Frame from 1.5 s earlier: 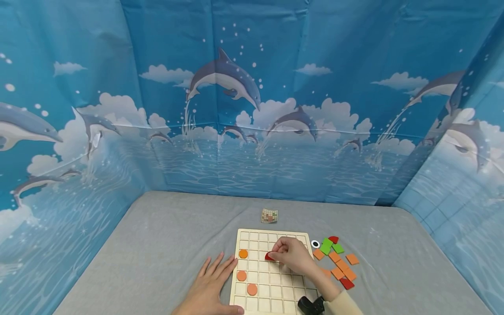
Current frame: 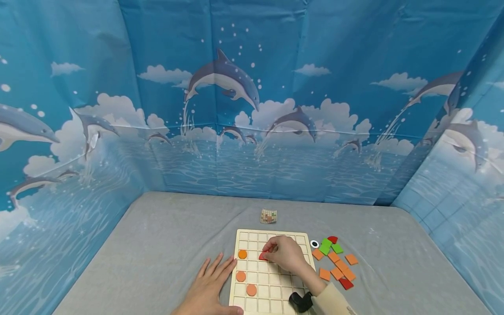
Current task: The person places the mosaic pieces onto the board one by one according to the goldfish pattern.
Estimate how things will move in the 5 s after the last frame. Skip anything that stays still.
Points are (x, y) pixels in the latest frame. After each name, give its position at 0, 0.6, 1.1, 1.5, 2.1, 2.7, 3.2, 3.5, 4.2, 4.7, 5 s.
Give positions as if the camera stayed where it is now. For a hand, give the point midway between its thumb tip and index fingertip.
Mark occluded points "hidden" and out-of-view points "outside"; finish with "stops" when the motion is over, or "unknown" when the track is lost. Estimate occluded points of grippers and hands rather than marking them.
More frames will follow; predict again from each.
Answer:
orange square tile: (324, 275) (324, 275) (324, 275) (324, 275) (324, 275) (324, 275) (324, 275) (324, 274) (324, 276) (318, 271) (305, 268)
right hand: (271, 255) (270, 256) (272, 257) (274, 260) (280, 259) (324, 269) (332, 277) (331, 277) (332, 275) (327, 270) (313, 267)

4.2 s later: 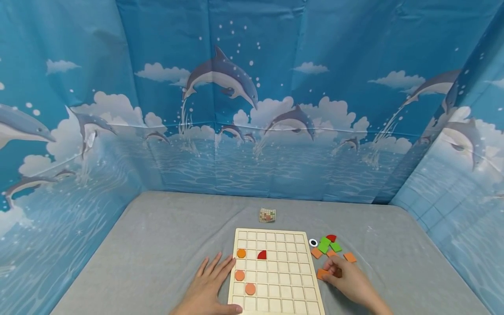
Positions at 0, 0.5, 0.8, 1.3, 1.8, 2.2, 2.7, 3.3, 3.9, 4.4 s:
orange square tile: (322, 274) (316, 269) (303, 266) (282, 265) (270, 266) (265, 265) stops
right hand: (330, 273) (326, 268) (312, 266) (289, 264) (278, 264) (273, 264) stops

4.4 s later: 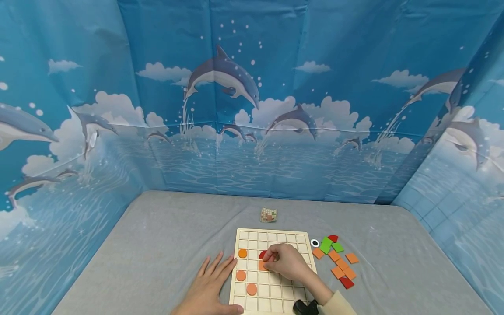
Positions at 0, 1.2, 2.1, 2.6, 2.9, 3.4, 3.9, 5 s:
right hand: (272, 265) (302, 256) (322, 253) (327, 254) (327, 256) (327, 261) (329, 263) (325, 260)

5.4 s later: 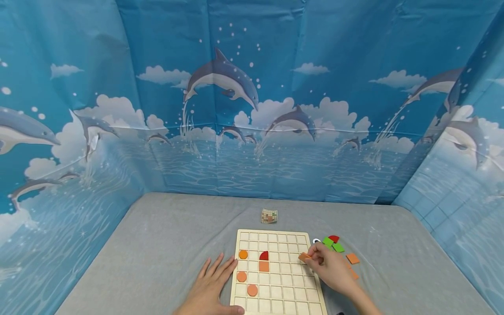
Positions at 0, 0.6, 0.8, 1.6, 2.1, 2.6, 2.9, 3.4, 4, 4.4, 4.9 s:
orange square tile: (304, 257) (283, 262) (279, 266) (275, 267) stops
right hand: (314, 259) (291, 262) (287, 265) (283, 266) (283, 266) (282, 265) (282, 266) (282, 265) (287, 269) (308, 266) (336, 258)

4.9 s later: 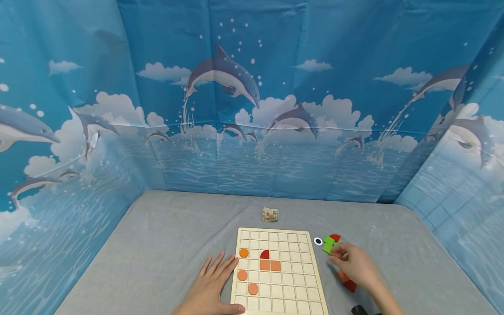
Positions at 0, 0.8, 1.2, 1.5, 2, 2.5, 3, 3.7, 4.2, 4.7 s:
orange square tile: (337, 255) (337, 255) (336, 257) (334, 258) (333, 261) (332, 262) (328, 263) (317, 259) (299, 261) (289, 266)
right hand: (337, 257) (347, 260) (345, 261) (344, 261) (341, 263) (340, 262) (337, 263) (324, 257) (305, 260) (296, 265)

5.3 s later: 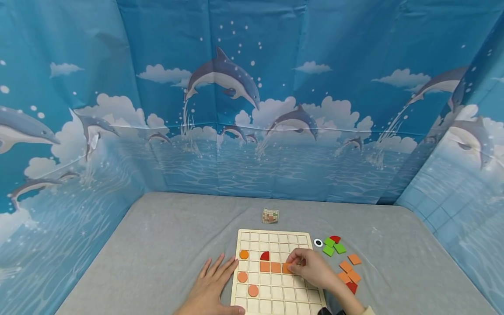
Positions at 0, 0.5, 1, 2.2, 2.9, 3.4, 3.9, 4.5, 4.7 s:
round black-and-white eye tile: (318, 242) (318, 242) (318, 242) (318, 242) (318, 242) (318, 242) (317, 243) (318, 250) (319, 253)
right hand: (294, 267) (294, 266) (294, 267) (294, 267) (308, 255) (322, 245) (323, 246) (325, 251) (326, 253)

